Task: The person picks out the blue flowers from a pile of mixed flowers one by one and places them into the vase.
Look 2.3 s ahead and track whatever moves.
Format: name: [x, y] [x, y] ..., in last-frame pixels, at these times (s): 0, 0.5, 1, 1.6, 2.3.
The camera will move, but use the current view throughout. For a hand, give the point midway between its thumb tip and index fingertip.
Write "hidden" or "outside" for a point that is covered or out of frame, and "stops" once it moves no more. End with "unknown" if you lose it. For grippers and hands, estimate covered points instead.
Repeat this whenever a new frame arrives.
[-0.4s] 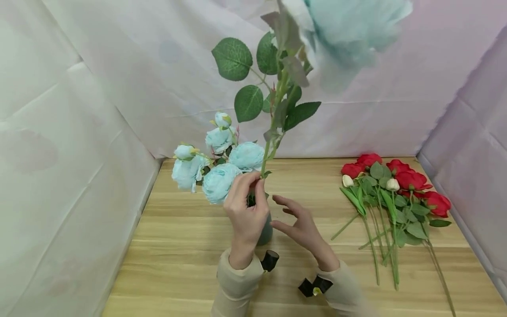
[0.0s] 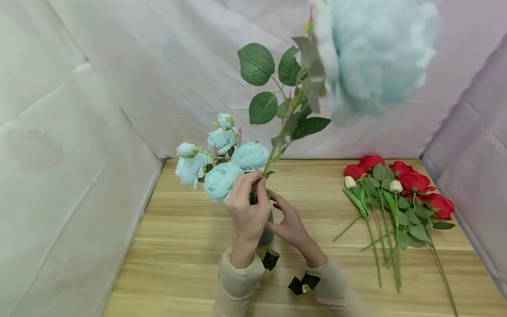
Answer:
light blue artificial flower stem: [309, 86] [275, 91] [283, 105] [295, 121] [285, 126]
left hand: [263, 175] [260, 186] [260, 192] [262, 197] [257, 197]

